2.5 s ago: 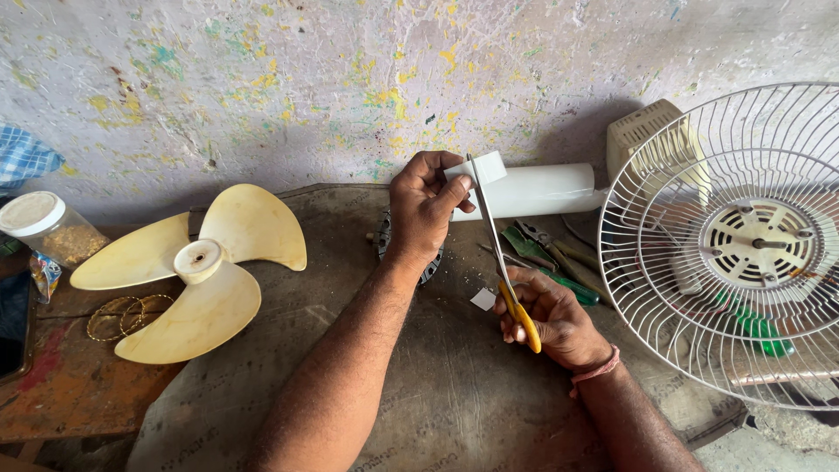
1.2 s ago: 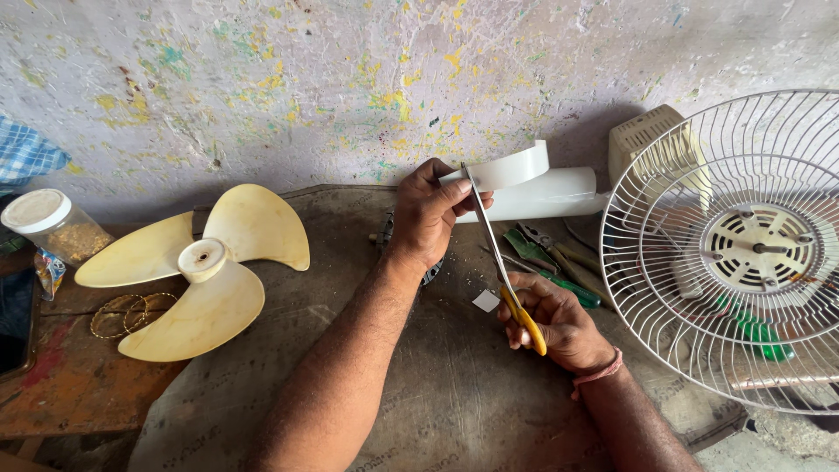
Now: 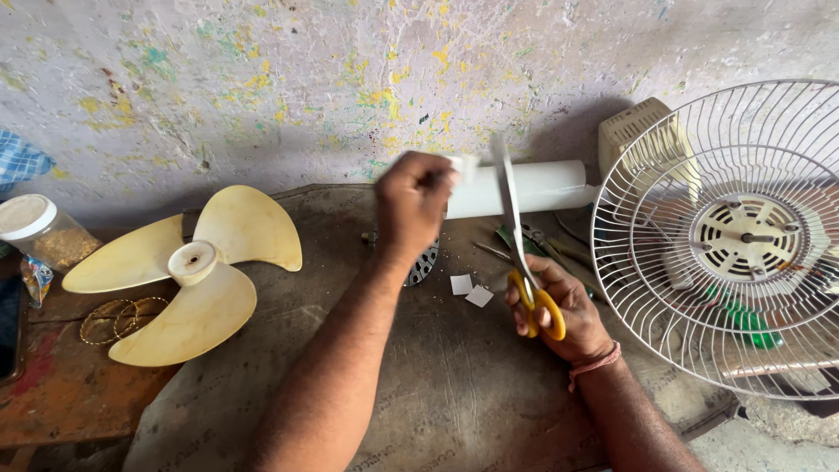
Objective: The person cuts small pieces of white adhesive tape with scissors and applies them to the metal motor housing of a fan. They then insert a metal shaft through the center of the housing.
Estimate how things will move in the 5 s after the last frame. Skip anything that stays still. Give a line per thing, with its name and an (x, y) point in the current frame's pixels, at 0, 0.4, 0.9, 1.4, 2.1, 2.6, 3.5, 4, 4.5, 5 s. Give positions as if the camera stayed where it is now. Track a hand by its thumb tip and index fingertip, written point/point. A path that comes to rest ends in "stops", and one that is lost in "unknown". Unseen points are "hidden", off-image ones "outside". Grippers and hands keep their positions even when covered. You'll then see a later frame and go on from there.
yellow-handled scissors: (523, 262) (500, 273) (497, 265) (495, 264) (495, 264) (495, 264) (495, 267) (546, 242) (500, 272) (496, 266)
white tape strip: (461, 168) (454, 154) (472, 165) (469, 164) (472, 164) (472, 161) (479, 155) (453, 153) (427, 150) (461, 158)
left hand: (456, 171)/(453, 165) (442, 163)/(436, 145) (454, 173)/(452, 159) (454, 173)/(451, 160) (456, 173)/(452, 159) (455, 174)/(451, 160) (442, 174)/(439, 170) (468, 259)/(478, 258) (410, 148)/(400, 131) (447, 171)/(438, 160)
right hand: (542, 314)/(519, 262) (523, 326)/(498, 271) (516, 316)/(498, 268) (510, 317)/(496, 268) (509, 319)/(496, 270) (508, 321)/(496, 270) (515, 316)/(499, 272) (543, 283)/(542, 244) (525, 326)/(502, 273) (515, 321)/(499, 270)

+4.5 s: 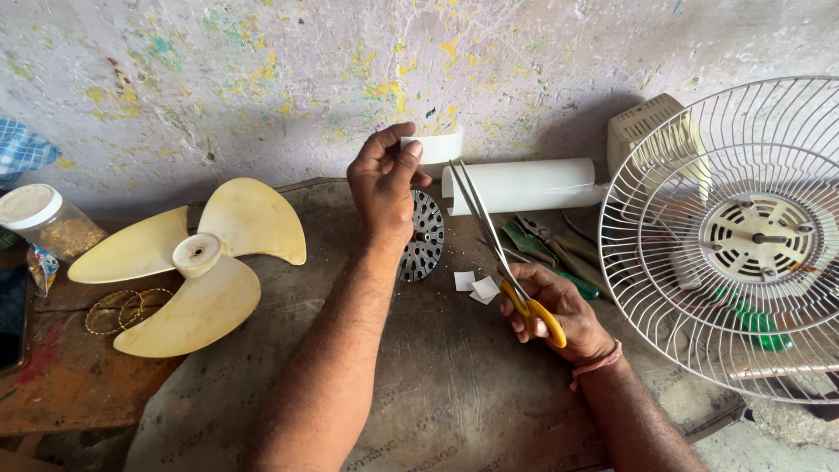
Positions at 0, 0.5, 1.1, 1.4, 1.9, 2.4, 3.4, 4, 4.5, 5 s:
yellow-handled scissors: (506, 270) (502, 264) (498, 262) (497, 261) (497, 261) (497, 261) (496, 265) (550, 238) (528, 251) (499, 265)
white tape strip: (434, 146) (469, 154) (476, 159) (473, 160) (473, 160) (472, 160) (484, 160) (476, 169) (470, 176) (467, 154)
left hand: (416, 143)/(407, 126) (454, 167)/(445, 156) (456, 172)/(449, 160) (456, 171)/(449, 160) (456, 171)/(449, 161) (456, 172)/(449, 160) (451, 176)/(447, 170) (478, 216)/(478, 213) (471, 192)/(472, 179) (444, 167)/(445, 155)
right hand: (531, 325)/(508, 271) (521, 320)/(505, 268) (510, 316)/(498, 267) (509, 317)/(499, 267) (510, 318)/(498, 268) (509, 319)/(499, 267) (515, 317)/(500, 272) (550, 285)/(545, 240) (538, 301)/(526, 253) (523, 324)/(501, 270)

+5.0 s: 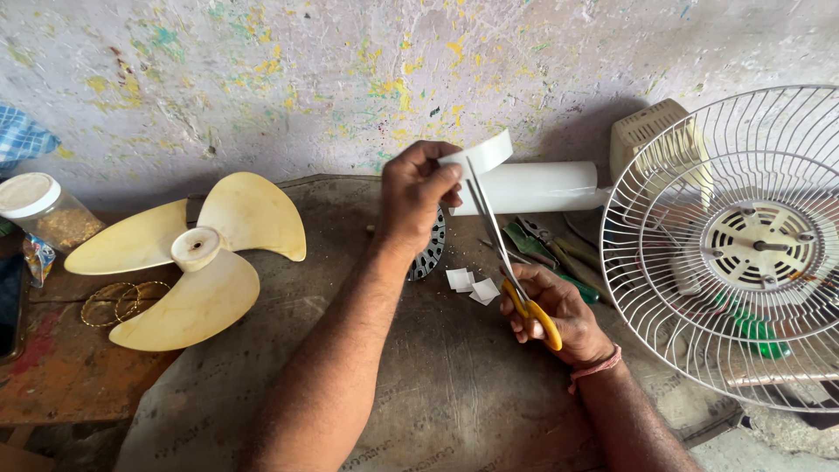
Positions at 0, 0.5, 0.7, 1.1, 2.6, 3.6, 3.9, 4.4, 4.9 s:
yellow-handled scissors: (509, 267) (508, 266) (506, 266) (507, 266) (505, 267) (544, 252) (553, 242) (511, 272) (509, 267)
white tape strip: (480, 155) (480, 159) (480, 161) (483, 161) (485, 162) (465, 162) (446, 152) (414, 134) (473, 161)
left hand: (457, 167)/(458, 155) (463, 168)/(462, 162) (464, 169)/(463, 161) (466, 170)/(465, 162) (463, 171)/(461, 168) (466, 171)/(462, 166) (477, 240)/(497, 238) (413, 144)/(403, 120) (466, 170)/(465, 155)
right hand: (531, 327)/(509, 272) (520, 319)/(507, 270) (519, 322)/(506, 271) (516, 322)/(507, 271) (518, 320)/(506, 273) (543, 304)/(535, 257) (548, 288)/(551, 245) (537, 328)/(513, 272) (526, 321)/(508, 268)

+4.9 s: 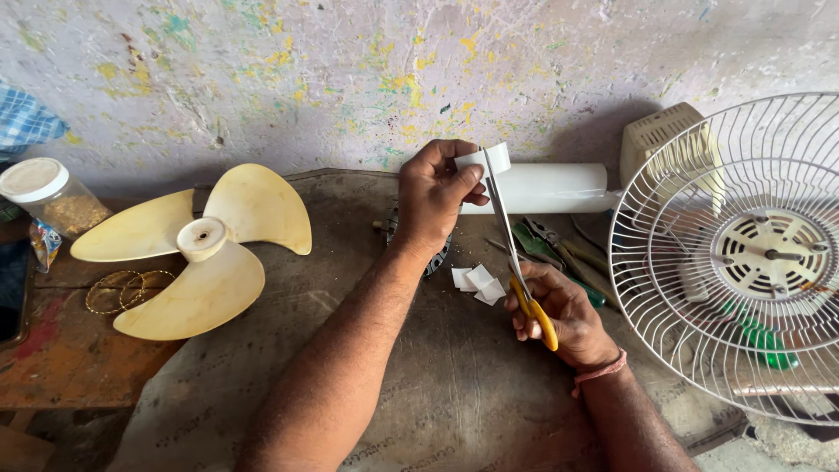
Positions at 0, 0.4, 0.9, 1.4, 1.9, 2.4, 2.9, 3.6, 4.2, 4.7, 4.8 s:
yellow-handled scissors: (516, 267) (513, 265) (512, 266) (512, 266) (510, 270) (525, 266) (575, 311) (556, 278) (561, 288) stops
white tape strip: (484, 160) (485, 161) (486, 162) (483, 162) (479, 169) (456, 160) (501, 258) (531, 241) (484, 329) stops
left hand: (476, 169)/(476, 153) (477, 169)/(475, 155) (478, 170)/(475, 158) (476, 169)/(473, 160) (469, 170)/(462, 170) (464, 166)/(460, 162) (504, 242)/(503, 243) (536, 240)/(538, 234) (476, 316)/(480, 308) (479, 329)/(483, 294) (477, 328)/(477, 302)
right hand: (533, 323)/(516, 269) (519, 321)/(514, 271) (520, 325)/(513, 272) (524, 321)/(515, 273) (523, 322)/(512, 275) (538, 319)/(530, 270) (579, 367)/(592, 330) (564, 314)/(569, 290) (524, 304)/(522, 296) (491, 328)/(489, 320) (491, 327)/(488, 320)

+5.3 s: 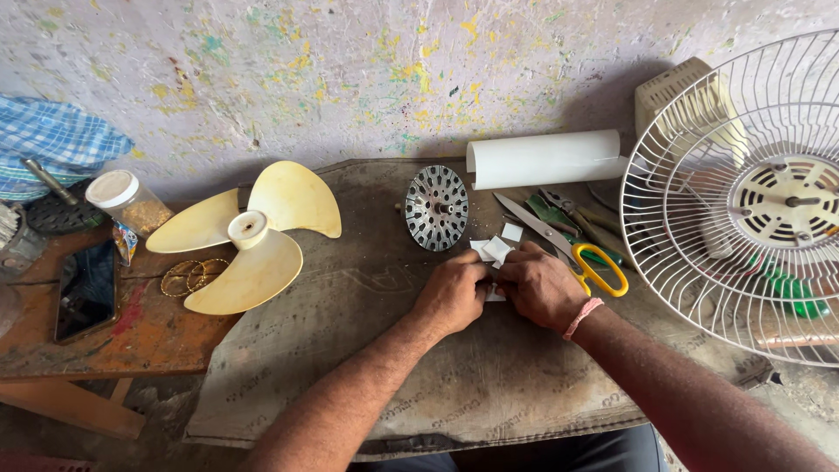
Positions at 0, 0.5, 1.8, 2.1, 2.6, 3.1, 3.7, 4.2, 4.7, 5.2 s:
yellow-handled scissors: (569, 248) (569, 248) (558, 243) (563, 244) (627, 306) (618, 298) (612, 317) (633, 316) (631, 313) (614, 313)
left hand: (485, 286)/(487, 278) (483, 289)/(485, 286) (485, 298)/(492, 286) (497, 299)/(489, 288) (497, 302)/(486, 297) (500, 301)/(486, 296) (509, 297)/(487, 294) (512, 311)/(490, 289) (509, 326)/(485, 283) (508, 323)/(486, 283)
right hand: (503, 291)/(499, 283) (504, 290)/(504, 288) (544, 220)/(540, 213) (535, 215)/(539, 192) (545, 264)/(539, 269) (514, 285)/(524, 281) (516, 286)/(520, 284) (528, 271)/(528, 263) (538, 278)/(517, 256) (517, 303)/(504, 282)

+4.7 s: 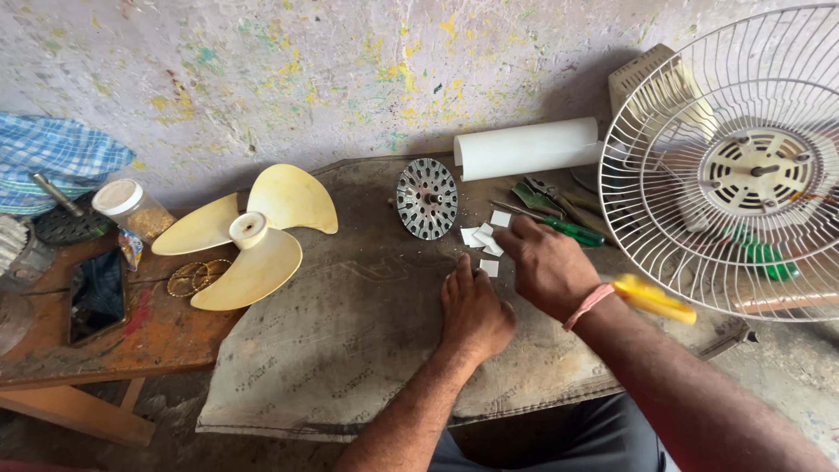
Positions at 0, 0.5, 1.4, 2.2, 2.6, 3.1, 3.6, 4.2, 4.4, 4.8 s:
yellow-handled scissors: (606, 283) (592, 287) (598, 289) (603, 290) (577, 282) (561, 299) (574, 237) (533, 219) (523, 219) (534, 219)
white tape strip: (489, 267) (483, 266) (486, 265) (489, 270) (488, 273) (481, 255) (449, 222) (472, 182) (476, 148) (480, 139)
left hand: (497, 306)/(474, 268) (496, 304)/(474, 268) (461, 283)/(481, 238) (473, 268)/(481, 248) (489, 275)/(486, 252) (491, 254)/(481, 251) (450, 224)/(444, 213) (474, 182)/(472, 169) (479, 153)/(475, 140) (482, 142)/(480, 132)
right hand: (520, 258)/(500, 239) (503, 284)/(490, 265) (514, 288)/(493, 268) (517, 302)/(489, 279) (505, 317)/(492, 298) (584, 294)/(561, 280) (570, 251)/(586, 250) (556, 267)/(550, 208) (552, 272)/(534, 208) (545, 273)/(524, 225)

